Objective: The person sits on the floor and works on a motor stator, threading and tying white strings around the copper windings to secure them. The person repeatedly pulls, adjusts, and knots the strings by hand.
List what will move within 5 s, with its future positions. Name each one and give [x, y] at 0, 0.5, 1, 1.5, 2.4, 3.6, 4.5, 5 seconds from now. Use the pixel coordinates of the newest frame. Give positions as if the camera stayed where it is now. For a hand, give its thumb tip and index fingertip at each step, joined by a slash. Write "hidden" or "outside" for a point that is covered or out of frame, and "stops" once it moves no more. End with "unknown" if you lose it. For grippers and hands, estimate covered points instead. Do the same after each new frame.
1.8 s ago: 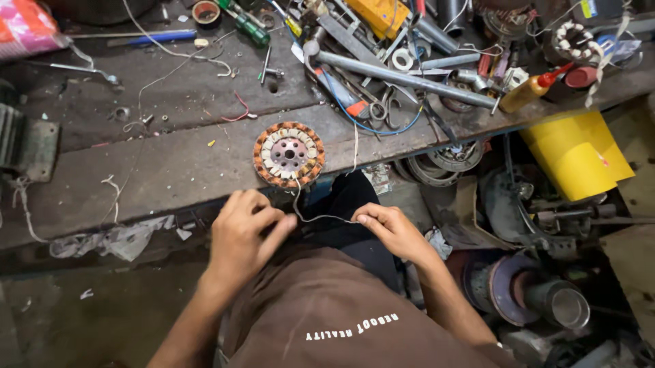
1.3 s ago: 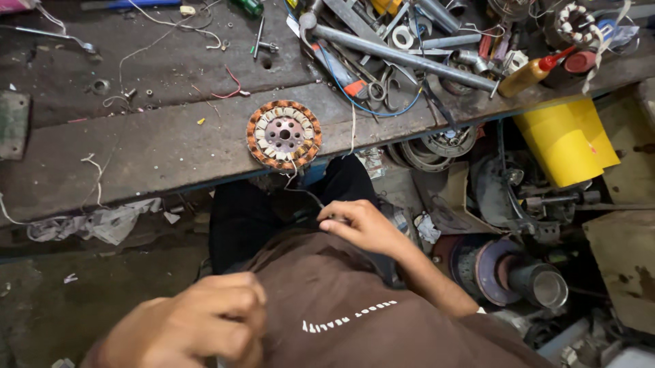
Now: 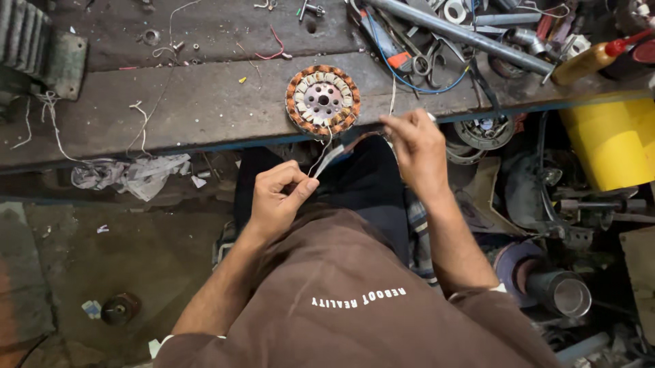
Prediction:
white string: [330, 155] [289, 144] [321, 106] [343, 72] [304, 133] [299, 135] [321, 130] [312, 132]
left hand: [315, 179]/[304, 185] [310, 159]/[302, 137] [336, 137]/[332, 119] [331, 134]/[332, 116] [329, 137]/[329, 121] [327, 137]/[329, 123] stops
right hand: [390, 129]/[383, 116] [339, 142]/[324, 132] [362, 115]/[362, 111] [354, 88]/[352, 87] [333, 88]/[330, 87] [333, 96]/[329, 96] stops

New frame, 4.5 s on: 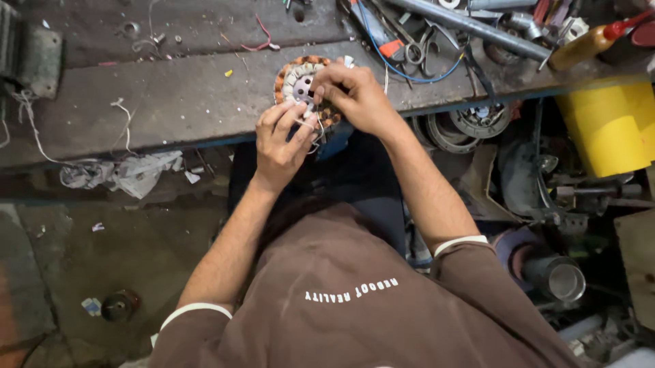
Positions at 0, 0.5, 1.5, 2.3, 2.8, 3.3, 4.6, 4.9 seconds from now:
white string: [310, 123] [301, 125] [344, 111] [333, 126] [326, 105] [271, 99] [314, 117] [312, 109]
left hand: [315, 131]/[314, 115] [314, 133]/[314, 118] [314, 134]/[315, 117] [311, 135]/[315, 116] [312, 134]/[315, 115] [313, 132]/[314, 115] [329, 124]/[327, 112] [330, 119]/[326, 109]
right hand: [319, 88]/[317, 88] [321, 91]/[319, 90] [327, 96]/[326, 94] [326, 95]/[323, 95] [329, 93]/[324, 91] [314, 92]/[309, 87] [325, 101]/[327, 99] [325, 94]/[324, 95]

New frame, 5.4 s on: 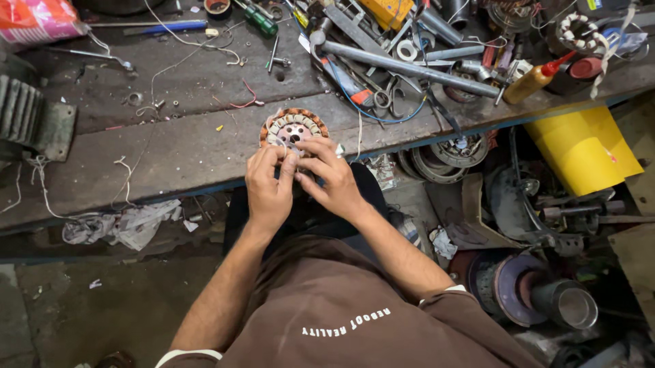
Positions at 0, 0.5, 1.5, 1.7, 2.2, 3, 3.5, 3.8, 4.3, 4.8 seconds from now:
white string: [287, 150] [261, 140] [341, 196] [345, 195] [333, 181] [324, 185] [326, 204] [326, 205] [356, 184] [358, 177]
left hand: [294, 157]/[290, 160] [254, 103]/[258, 51] [314, 119]/[321, 114] [305, 109]/[315, 109] [311, 152]/[319, 151] [293, 157]/[297, 157] [287, 141]/[273, 112] [293, 147]/[279, 121] [281, 164]/[279, 149] [285, 162]/[290, 149]
right hand: [297, 176]/[296, 161] [375, 182]/[365, 189] [409, 215]/[414, 208] [351, 192]/[349, 177] [347, 192]/[356, 206] [351, 199]/[341, 207] [360, 231]/[365, 249] [365, 235]/[369, 253] [426, 194]/[420, 216] [423, 175]/[416, 195]

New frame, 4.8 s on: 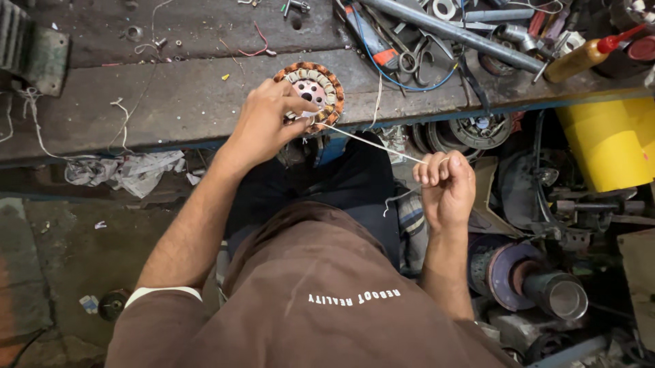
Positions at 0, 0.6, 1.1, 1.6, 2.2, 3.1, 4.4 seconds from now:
white string: [384, 148] [382, 147] [384, 159] [350, 173] [334, 186] [322, 185] [314, 178]
left hand: [306, 123]/[313, 109] [308, 125]/[312, 111] [307, 123]/[310, 111] [313, 125]/[310, 117] [316, 137]/[311, 120] [327, 166]/[338, 149] [330, 149]/[336, 127]
right hand: [458, 155]/[445, 176] [457, 152]/[446, 173] [448, 159]/[441, 179] [364, 195]/[373, 210] [341, 231]/[349, 236] [345, 204]/[340, 202] [345, 143]/[347, 133]

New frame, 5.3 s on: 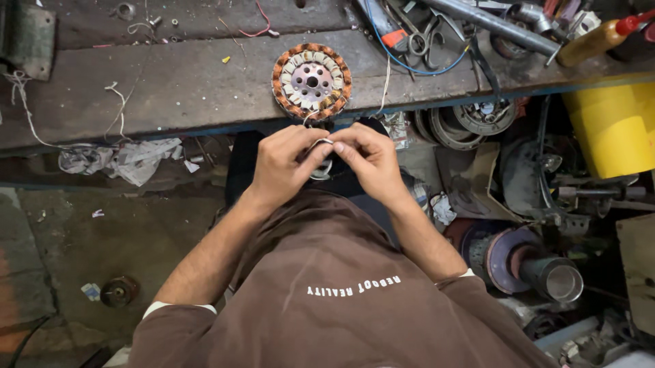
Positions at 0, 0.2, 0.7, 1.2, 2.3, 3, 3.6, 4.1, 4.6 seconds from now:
white string: [320, 143] [314, 126] [294, 151] [271, 142] [336, 11] [337, 49] [344, 34] [304, 46] [317, 40]
left hand: [331, 146]/[325, 134] [311, 129]/[308, 126] [297, 88]/[292, 88] [281, 43]/[279, 45] [307, 99]/[298, 70] [318, 118]/[315, 93] [316, 118]/[311, 104] [312, 115]/[312, 104] [311, 115]/[309, 102]
right hand: [336, 145]/[332, 139] [341, 133]/[337, 127] [349, 136]/[347, 128] [344, 141]/[340, 138] [346, 47]/[346, 52] [338, 44]/[339, 50] [346, 42]/[350, 49] [338, 41]/[340, 43] [331, 34]/[332, 34]

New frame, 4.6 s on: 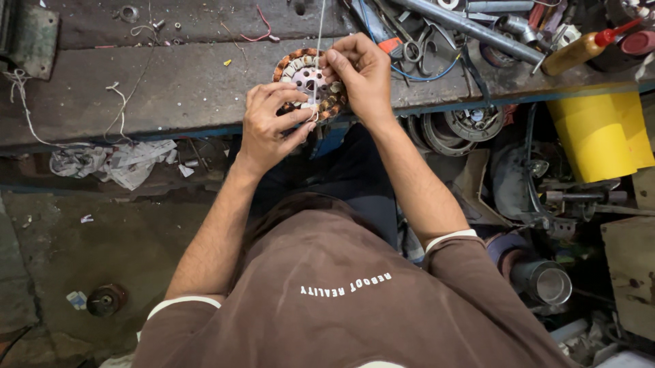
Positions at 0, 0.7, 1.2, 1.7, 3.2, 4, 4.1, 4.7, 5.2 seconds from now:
white string: [318, 56] [287, 46] [297, 39] [325, 54] [332, 99] [358, 77] [360, 76] [295, 84] [289, 94]
round motor stator with copper windings: [311, 86] [313, 85] [314, 82] [313, 83] [326, 86] [320, 87] stops
left hand: [312, 124]/[311, 112] [311, 124]/[310, 113] [313, 123]/[312, 112] [313, 125]/[312, 112] [323, 130]/[326, 115] [322, 128]/[322, 114] [323, 127]/[323, 116] [320, 126]/[319, 117] [317, 125]/[317, 117]
right hand: [332, 51]/[332, 51] [330, 60]/[330, 58] [328, 49]/[327, 47] [330, 62]/[335, 64] [341, 75]/[343, 73] [349, 79]/[348, 78] [353, 79]/[355, 79] [335, 65]/[339, 64] [337, 73]/[340, 70]

